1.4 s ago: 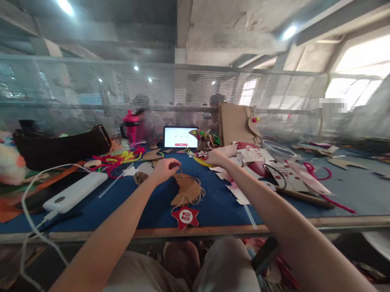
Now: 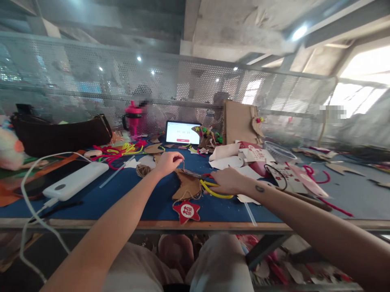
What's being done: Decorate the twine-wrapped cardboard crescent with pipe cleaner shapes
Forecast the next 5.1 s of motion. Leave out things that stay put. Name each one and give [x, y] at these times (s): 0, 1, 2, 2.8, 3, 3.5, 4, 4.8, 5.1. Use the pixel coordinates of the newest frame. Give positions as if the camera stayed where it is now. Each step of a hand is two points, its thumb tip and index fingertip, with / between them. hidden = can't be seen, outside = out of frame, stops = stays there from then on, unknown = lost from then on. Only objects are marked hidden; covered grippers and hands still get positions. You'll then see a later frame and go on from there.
scissors with red and yellow handles: [208, 182] [207, 182] [205, 168] [198, 168] [199, 168] [203, 168] stops
twine-wrapped cardboard crescent with red star: [189, 185] [189, 185] [189, 185] [189, 185] [189, 185] [186, 183] [194, 173] [196, 170] [202, 168]
left hand: [181, 160]/[184, 161] [180, 157]/[183, 157] [180, 165]/[176, 168] [185, 171]/[179, 170] [185, 171]/[179, 170] [183, 163]/[178, 168] [190, 152]/[188, 161] [188, 154]/[191, 158] [198, 163]/[197, 161]
right hand: [207, 189]/[217, 182] [208, 185]/[216, 181] [200, 167]/[211, 171] [199, 168]/[203, 165] [202, 167]/[203, 163] [187, 172]/[191, 175] [194, 163]/[198, 161] [197, 162]/[201, 160] [204, 154]/[203, 156]

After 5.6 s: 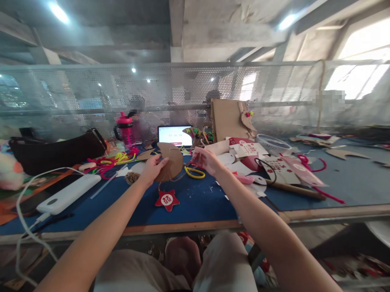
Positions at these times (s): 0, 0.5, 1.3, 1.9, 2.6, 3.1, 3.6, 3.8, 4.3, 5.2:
twine-wrapped cardboard crescent with red star: [172, 161] [173, 163] [171, 133] [163, 134] [191, 111] [234, 101] [217, 94] [195, 90] [160, 136] [169, 174]
left hand: [169, 158]/[169, 156] [171, 160]/[169, 161] [166, 135]/[164, 129] [165, 132]/[172, 133] [159, 144]/[159, 148] [150, 154]/[149, 159] [150, 153]/[147, 163] [147, 150]/[148, 161] [154, 149]/[159, 147] [134, 168]/[135, 167]
right hand: [195, 147]/[197, 154] [200, 146]/[194, 148] [206, 140]/[198, 140] [175, 128]/[172, 130] [198, 105]/[203, 111] [238, 96]/[242, 99] [223, 93]/[224, 97] [200, 85]/[202, 92] [166, 131]/[171, 132] [170, 166]/[175, 166]

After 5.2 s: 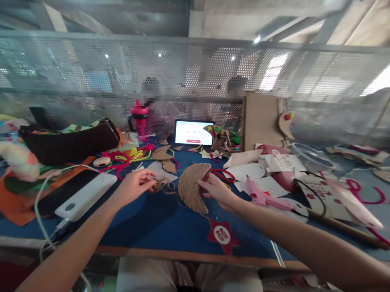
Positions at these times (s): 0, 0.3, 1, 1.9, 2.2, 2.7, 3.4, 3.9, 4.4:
small ball of jute twine: [155, 186] [152, 183] [142, 162] stops
bunch of pink and yellow pipe cleaners: [129, 156] [129, 156] [129, 156] [129, 156] [129, 156] [129, 156] [129, 156] [134, 154] [147, 159]
left hand: [156, 180]/[156, 177] [154, 189]/[155, 173] [147, 165]/[144, 154] [166, 180]/[166, 182] [166, 181]/[165, 185] [164, 183]/[169, 186] [171, 189]/[169, 195] [136, 163]/[135, 155] unknown
right hand: [196, 180]/[201, 179] [203, 189]/[203, 187] [271, 234]/[260, 223] [280, 197]/[267, 189] [276, 191]/[263, 185] [228, 213]/[219, 206] [227, 201]/[220, 198] stops

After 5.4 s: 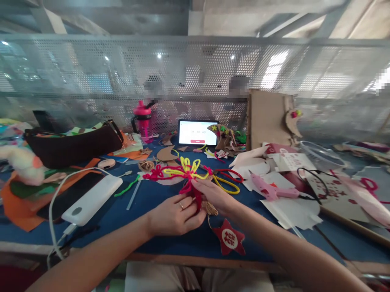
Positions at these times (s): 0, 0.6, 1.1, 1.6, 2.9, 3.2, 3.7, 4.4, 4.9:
bunch of pink and yellow pipe cleaners: [186, 173] [194, 173] [194, 176] [181, 162] [193, 177] [200, 186] [193, 187] [175, 178] [171, 176]
left hand: [196, 218]/[203, 212] [184, 178]/[191, 168] [176, 178]/[184, 177] [170, 171]/[174, 165] [185, 185]/[183, 184] [189, 184]/[183, 174] [194, 187]/[190, 187] [176, 169]/[175, 173] [172, 165]/[169, 171]
right hand: [191, 177]/[188, 187] [203, 177]/[202, 188] [204, 180]/[202, 188] [224, 159]/[223, 173] [208, 173]/[208, 179] [211, 170]/[214, 180] [205, 173]/[208, 183] [216, 165]/[225, 180] [212, 170]/[225, 188]

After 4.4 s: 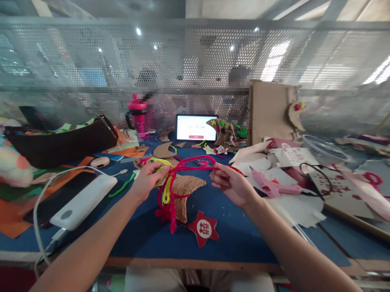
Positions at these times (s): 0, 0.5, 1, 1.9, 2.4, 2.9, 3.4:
bunch of pink and yellow pipe cleaners: [172, 176] [168, 175] [181, 168] [182, 178] [186, 173] [188, 176] [181, 179]
left hand: [172, 168]/[171, 172] [167, 163]/[165, 170] [170, 164]/[174, 161] [159, 169]/[158, 177] [170, 171]/[170, 159] [174, 177]/[177, 178] [175, 164]/[176, 166]
right hand: [215, 163]/[225, 178] [211, 169]/[225, 188] [213, 164]/[207, 166] [205, 175]/[199, 183] [205, 173]/[211, 178] [206, 170]/[205, 175] [199, 180]/[199, 176]

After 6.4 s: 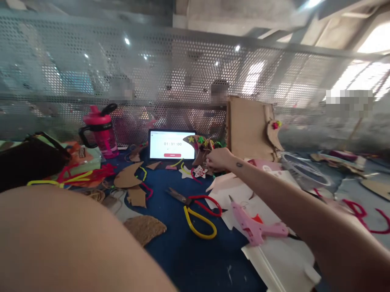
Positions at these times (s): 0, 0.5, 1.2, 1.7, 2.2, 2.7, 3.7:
pale turquoise and pink pipe cleaner bunch: [209, 148] [217, 150] [195, 149] [204, 139] [218, 146] hidden hidden
green pipe cleaner: [219, 144] [219, 144] [219, 144] [219, 144] [224, 158] [188, 145] [163, 185]
right hand: [206, 162]/[210, 163] [221, 125]/[219, 130] [207, 131]/[209, 134] [216, 136]/[217, 137] [210, 139]/[213, 137] [194, 132]/[193, 141] [154, 213]/[167, 200]

